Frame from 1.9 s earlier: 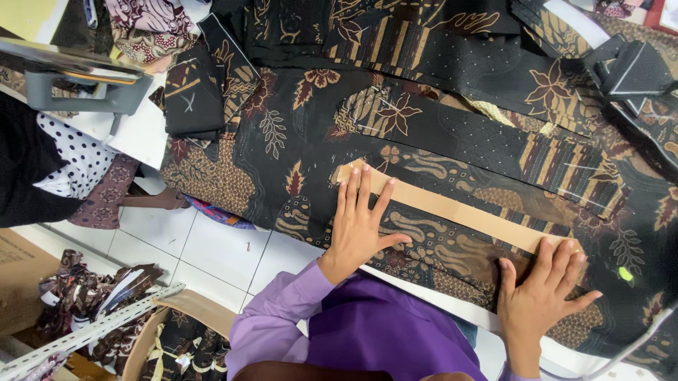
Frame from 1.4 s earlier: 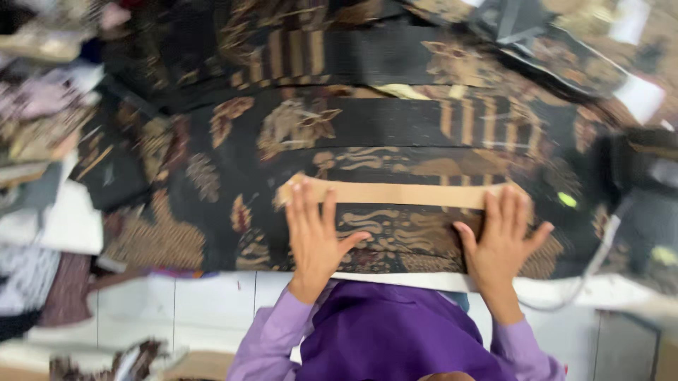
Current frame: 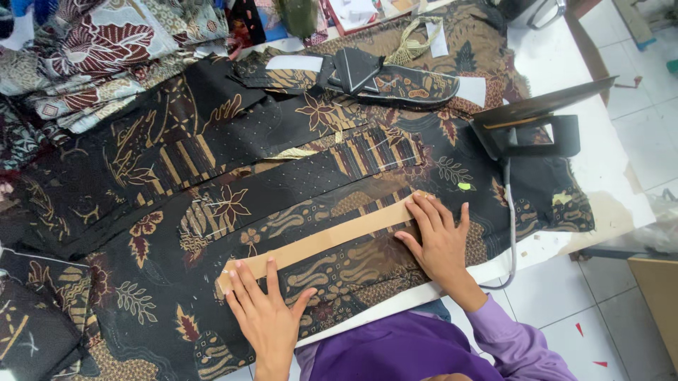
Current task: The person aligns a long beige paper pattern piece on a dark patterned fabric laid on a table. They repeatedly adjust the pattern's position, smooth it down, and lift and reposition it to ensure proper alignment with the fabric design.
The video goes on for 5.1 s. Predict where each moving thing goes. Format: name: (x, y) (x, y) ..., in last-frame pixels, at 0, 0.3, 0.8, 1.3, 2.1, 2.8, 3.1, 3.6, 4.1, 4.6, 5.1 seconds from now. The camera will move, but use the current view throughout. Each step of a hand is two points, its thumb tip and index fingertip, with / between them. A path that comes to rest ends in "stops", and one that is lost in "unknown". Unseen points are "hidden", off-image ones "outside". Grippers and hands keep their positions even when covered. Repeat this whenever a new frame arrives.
small neon green tailor's chalk: (464, 185) (464, 185) (464, 185) (464, 185) (464, 185) (464, 185) (465, 184) (467, 181) (475, 183) (393, 182) (292, 223)
right hand: (397, 234)/(410, 202) (397, 236)/(410, 200) (397, 234)/(412, 198) (397, 237)/(413, 199) (399, 236)/(414, 200) (403, 229)/(415, 200) (444, 197)/(447, 176) (468, 191)/(466, 177) (474, 190)/(479, 186) (387, 194)/(392, 186) (280, 237)/(276, 231)

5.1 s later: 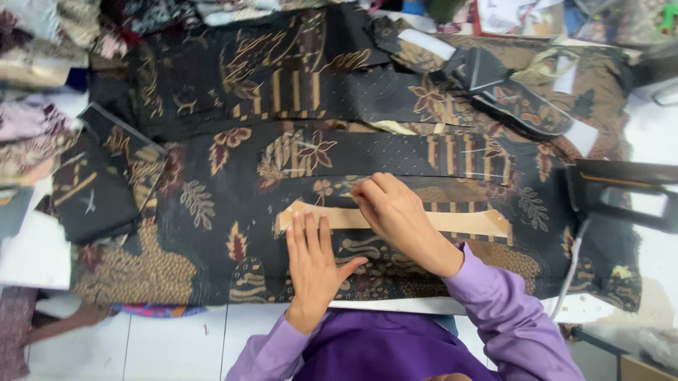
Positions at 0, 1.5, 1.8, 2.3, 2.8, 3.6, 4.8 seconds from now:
small neon green tailor's chalk: (349, 195) (292, 218) (307, 220) (291, 219) (280, 223) (275, 225) hidden
left hand: (367, 260)/(321, 215) (360, 267)/(312, 227) stops
right hand: (359, 200)/(359, 192) (302, 221)/(296, 212) (315, 228)/(311, 220) (300, 221)/(298, 213) (290, 223)/(283, 215) (282, 222)/(282, 215) (281, 238)/(268, 233)

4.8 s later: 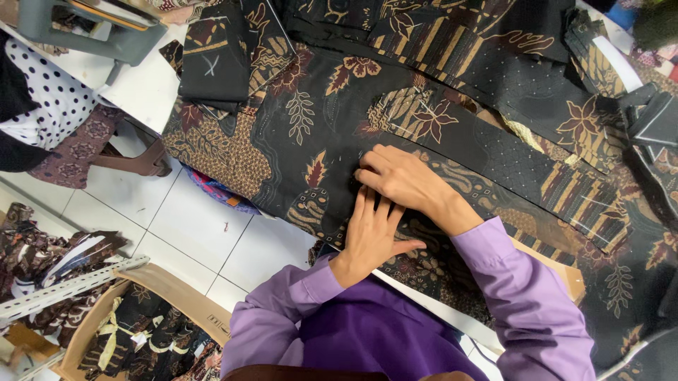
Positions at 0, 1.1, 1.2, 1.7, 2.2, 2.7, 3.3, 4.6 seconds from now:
small neon green tailor's chalk: hidden (409, 188) (409, 188) (382, 193) (367, 185) (397, 198) hidden hidden
left hand: (422, 245)/(402, 191) (382, 181)/(389, 177) (382, 180)/(388, 177) (379, 180)/(387, 176) (378, 178)/(388, 175) (381, 179)/(390, 176) (396, 173)/(405, 170) (400, 184)/(409, 184)
right hand: (371, 184)/(362, 173) (414, 191)/(415, 184) (412, 191)/(414, 185) (386, 196)/(388, 190) (372, 191)/(373, 185) (403, 206)/(403, 194) (448, 241)/(453, 231) (569, 294)/(573, 292)

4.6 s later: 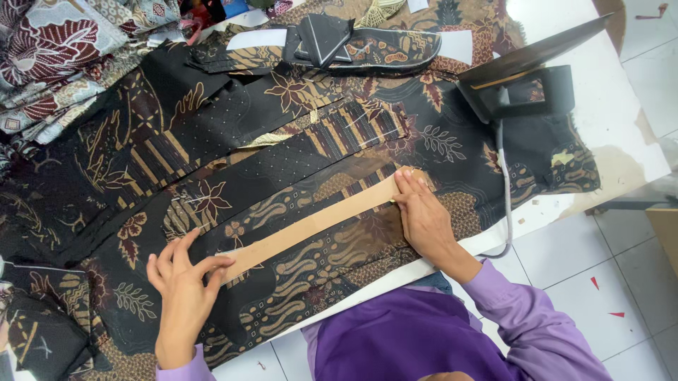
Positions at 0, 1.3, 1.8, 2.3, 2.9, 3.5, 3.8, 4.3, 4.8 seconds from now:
small neon green tailor's chalk: hidden (380, 180) (388, 175) (408, 166) (407, 174) (404, 171) (399, 177) (407, 169) (409, 179)
left hand: (225, 272)/(230, 265) (414, 242)/(394, 195) (413, 242)/(395, 191) (411, 241)/(397, 189) (411, 243)/(398, 189) (414, 244)/(397, 192) (413, 245)/(397, 192) (411, 247)/(399, 190) (411, 244)/(401, 188)
right hand: (400, 200)/(400, 196) (393, 187)/(384, 176) (401, 184)/(391, 172) (425, 171)/(412, 160) (424, 182)/(412, 170) (419, 181)/(408, 168) (415, 187)/(403, 175) (420, 174)/(412, 164) (415, 185)/(416, 176)

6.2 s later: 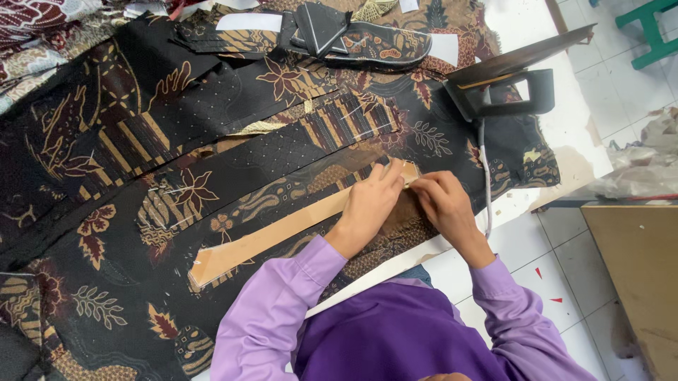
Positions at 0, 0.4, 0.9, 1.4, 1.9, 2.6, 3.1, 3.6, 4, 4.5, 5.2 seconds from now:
long beige paper pattern piece: (301, 220) (301, 220) (301, 220) (301, 220) (320, 228) (323, 247) stops
small neon green tailor's chalk: (409, 185) (396, 189) (410, 182) (421, 164) (420, 146) (424, 148) stops
dark batik fabric collar strip: (298, 212) (298, 212) (298, 212) (298, 212) (298, 212) (304, 215) (298, 180) (269, 159) stops
dark batik fabric collar strip: (203, 114) (203, 114) (203, 114) (203, 114) (203, 114) (203, 114) (203, 114) (203, 114) (203, 114) (220, 88) (292, 183)
left hand: (387, 193)/(393, 178) (385, 190)/(391, 181) (383, 191)/(390, 182) (348, 194)/(352, 176) (325, 244)/(323, 216) (206, 271)/(187, 249) (173, 247)/(165, 238) (208, 175)/(191, 155) (293, 122)/(285, 110) (290, 104)/(283, 72) (219, 280)/(221, 238)
right hand: (418, 192)/(417, 182) (405, 198)/(400, 187) (420, 188)/(416, 179) (432, 167)/(429, 161) (429, 156)/(425, 147) (403, 175)/(404, 156) (406, 139)/(405, 129) (334, 80)/(336, 68) (299, 73)/(307, 63) (324, 103)/(303, 92) (412, 123)/(406, 104)

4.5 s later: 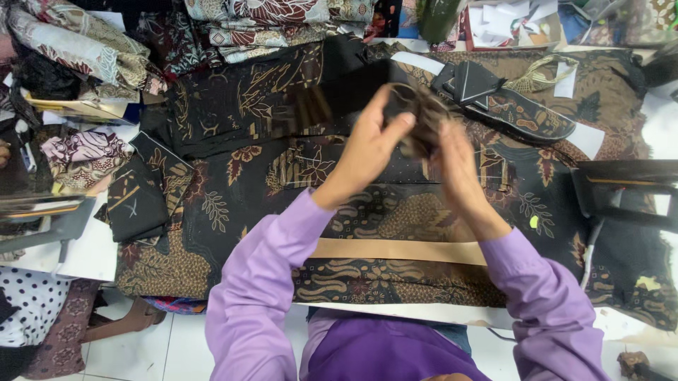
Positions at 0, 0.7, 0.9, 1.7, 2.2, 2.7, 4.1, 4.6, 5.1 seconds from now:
long beige paper pattern piece: (397, 250) (397, 250) (397, 250) (397, 250) (397, 250) (397, 250) (357, 214) (351, 211) (367, 199)
dark batik fabric collar strip: (362, 93) (383, 187) (358, 183) (354, 178) (375, 207) (373, 207) (378, 202) stops
left hand: (411, 119)/(416, 94) (300, 230)/(314, 201) (281, 224)/(292, 200) (269, 212)/(268, 187) (277, 208)/(269, 193) (327, 236)/(314, 193) (306, 232)/(284, 208) (339, 256)/(307, 209) (342, 250)/(312, 206)
right hand: (438, 128)/(424, 116) (513, 177)/(514, 159) (508, 181)/(515, 168) (461, 137)/(466, 124) (487, 203)/(495, 193) (432, 229)/(466, 191) (473, 214)/(484, 204) (417, 243)/(431, 208) (419, 237)/(441, 204)

